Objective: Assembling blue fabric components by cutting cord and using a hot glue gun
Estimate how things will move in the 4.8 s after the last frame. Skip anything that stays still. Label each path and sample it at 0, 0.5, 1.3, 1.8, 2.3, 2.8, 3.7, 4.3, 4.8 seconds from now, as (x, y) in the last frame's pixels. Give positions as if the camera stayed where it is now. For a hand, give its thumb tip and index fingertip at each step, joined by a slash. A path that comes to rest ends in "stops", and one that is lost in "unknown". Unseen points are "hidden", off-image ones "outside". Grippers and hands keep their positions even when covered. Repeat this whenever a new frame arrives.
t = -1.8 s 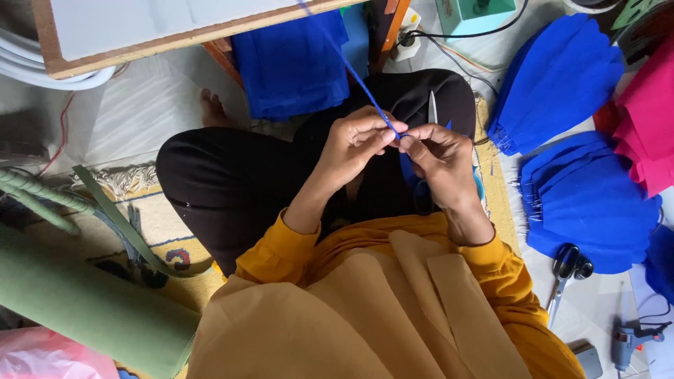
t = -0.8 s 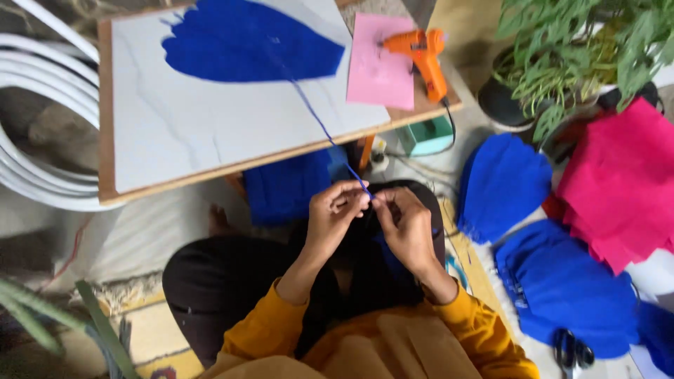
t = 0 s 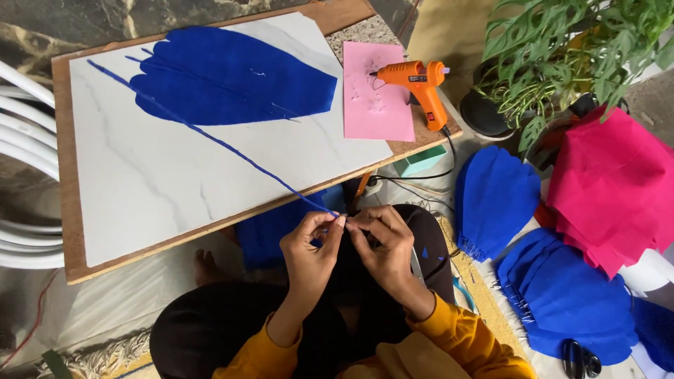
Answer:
blue fabric-wrapped wire: (216, 140) (159, 166) (168, 197) (203, 201) (212, 192) (212, 192) (213, 192) (213, 193) (203, 188)
orange hot glue gun: (420, 83) (420, 83) (439, 149) (393, 226) (384, 228) (384, 232) (383, 233) (375, 242) (407, 154)
left hand: (342, 218)/(336, 220) (317, 216)/(310, 218) (286, 231)/(279, 223) (285, 230)/(278, 229) (293, 224)/(288, 222) (292, 223)/(289, 223) (293, 224)/(289, 225) (294, 223)/(291, 224) (301, 227)/(293, 224)
right hand: (347, 221)/(345, 219) (437, 117)/(473, 84) (439, 177)/(426, 149) (394, 244)/(396, 228) (387, 244)/(393, 234) (386, 246)/(396, 236) (389, 245)/(410, 243) (388, 249)/(399, 240) (418, 169)/(407, 152)

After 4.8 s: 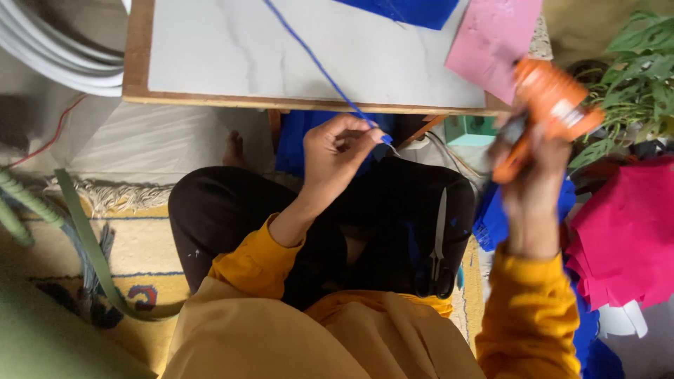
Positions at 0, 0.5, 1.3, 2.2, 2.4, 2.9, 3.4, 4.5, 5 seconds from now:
blue fabric-wrapped wire: (303, 45) (280, 33) (323, 52) (370, 70) (368, 71) (327, 57) (319, 48) (293, 34) (242, 32)
orange hot glue gun: (548, 105) (563, 48) (569, 41) stops
left hand: (383, 137)/(376, 131) (377, 137)/(370, 135) (385, 137)/(378, 135) (390, 147)/(386, 142) (391, 147)/(386, 142) (393, 137)/(382, 139) (392, 149)/(387, 145) (393, 136)/(386, 133) (354, 116)/(351, 113)
right hand: (538, 129)/(523, 110) (549, 70)/(552, 80) (401, 146)/(400, 142) (401, 150)/(394, 154) (401, 151)/(396, 156) (401, 152)/(391, 152) (414, 149)/(406, 147) (405, 147)/(408, 152) (404, 252)/(398, 267)

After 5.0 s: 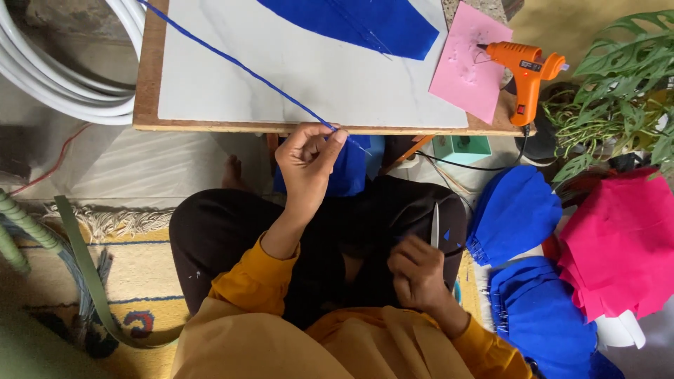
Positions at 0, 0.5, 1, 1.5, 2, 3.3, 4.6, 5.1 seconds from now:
blue fabric-wrapped wire: (234, 61) (251, 52) (316, 22) (344, 19) (394, 54) (401, 153) (448, 113) (469, 114)
left hand: (341, 132)/(338, 130) (354, 146)/(347, 143) (367, 164)/(365, 152) (386, 170)/(386, 158) (416, 161)/(416, 153) (404, 206)/(409, 197) (417, 241)/(415, 236) (412, 242)/(413, 240)
right hand: (396, 259)/(391, 273) (396, 263)/(401, 265) (415, 279)/(407, 276) (416, 252)/(423, 252) (463, 254)/(448, 257) (451, 243)/(430, 238) (477, 261)/(418, 241) (472, 261)/(417, 245)

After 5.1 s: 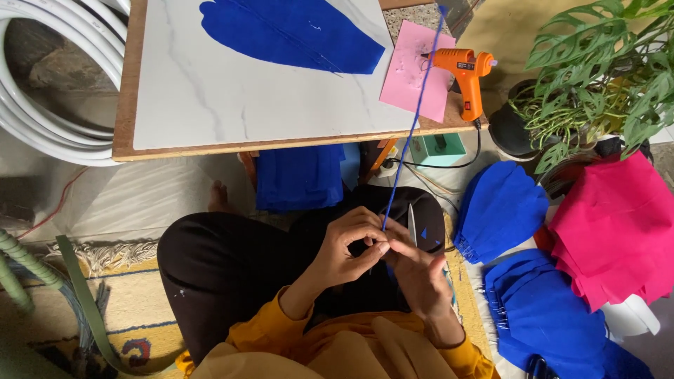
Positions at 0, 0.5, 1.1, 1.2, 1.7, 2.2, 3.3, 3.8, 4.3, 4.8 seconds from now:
blue fabric-wrapped wire: (413, 128) (434, 128) (261, 124) (266, 137) (288, 144) (268, 138) (396, 171) (477, 146) (445, 169) (410, 199)
left hand: (387, 248)/(387, 246) (377, 242)/(374, 243) (354, 210)/(364, 204) (344, 202)/(355, 190) (350, 207)/(356, 196) (355, 204)/(360, 199) (390, 249)/(390, 254) (379, 236)/(378, 240) (355, 209)/(352, 219) (366, 170)/(371, 157)
right hand: (441, 257)/(389, 249) (451, 264)/(403, 244) (421, 243)/(400, 217) (411, 228)/(399, 207) (367, 211)/(359, 211) (366, 211)/(367, 214) (406, 219)/(390, 211) (442, 208)/(444, 195) (438, 225)/(443, 211) (421, 250)/(421, 235)

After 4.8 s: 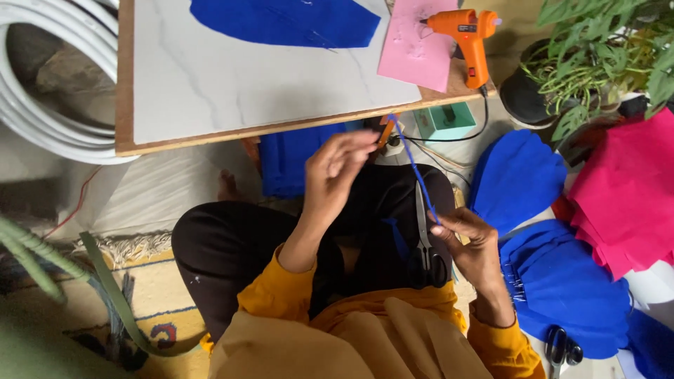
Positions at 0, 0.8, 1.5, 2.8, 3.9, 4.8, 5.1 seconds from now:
blue fabric-wrapped wire: (418, 177) (405, 194) (401, 207) (379, 196) (380, 217) stops
black-handled scissors with long blades: (423, 240) (423, 240) (423, 240) (438, 231) (474, 200) (478, 196) (468, 202)
left hand: (366, 149)/(371, 135) (377, 134)/(381, 131) (391, 147)/(386, 131) (399, 149)/(397, 134) (417, 182)/(422, 170) (414, 180)/(417, 164) (411, 178)/(415, 163)
right hand: (431, 229)/(430, 214) (426, 247)/(419, 238) (406, 248)/(399, 241) (436, 265)/(442, 236) (450, 232)/(462, 195) (442, 240)/(465, 193) (436, 243)/(457, 200)

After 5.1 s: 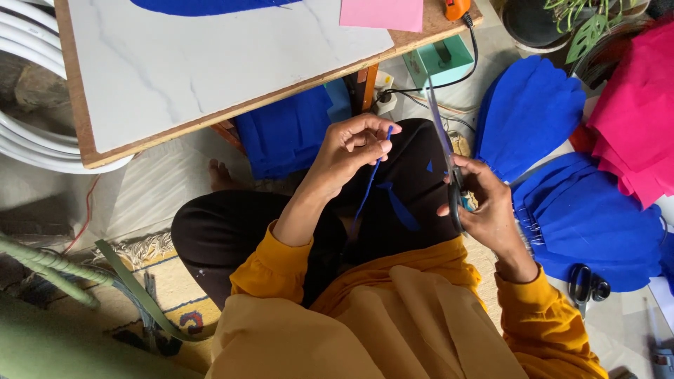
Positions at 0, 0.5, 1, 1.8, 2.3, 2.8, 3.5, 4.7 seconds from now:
blue fabric-wrapped wire: (368, 192) (360, 193) (360, 191) (354, 191) (352, 190) (360, 187) (349, 192) (364, 179)
black-handled scissors with long blades: (450, 166) (446, 171) (448, 170) (436, 168) (436, 165) (444, 166) (443, 168) (446, 175)
left hand: (392, 145)/(394, 127) (391, 145)/(382, 120) (388, 141)/(384, 125) (384, 146)/(386, 130) (384, 145)/(383, 127) (379, 141)/(378, 121) (372, 136)/(376, 120) (390, 153)/(394, 151)
right hand: (434, 209)/(453, 158) (431, 219)/(450, 164) (434, 214)/(452, 163) (432, 203)/(440, 158) (442, 199)/(441, 155) (443, 199)/(449, 154) (436, 209)/(451, 156) (446, 214)/(449, 164)

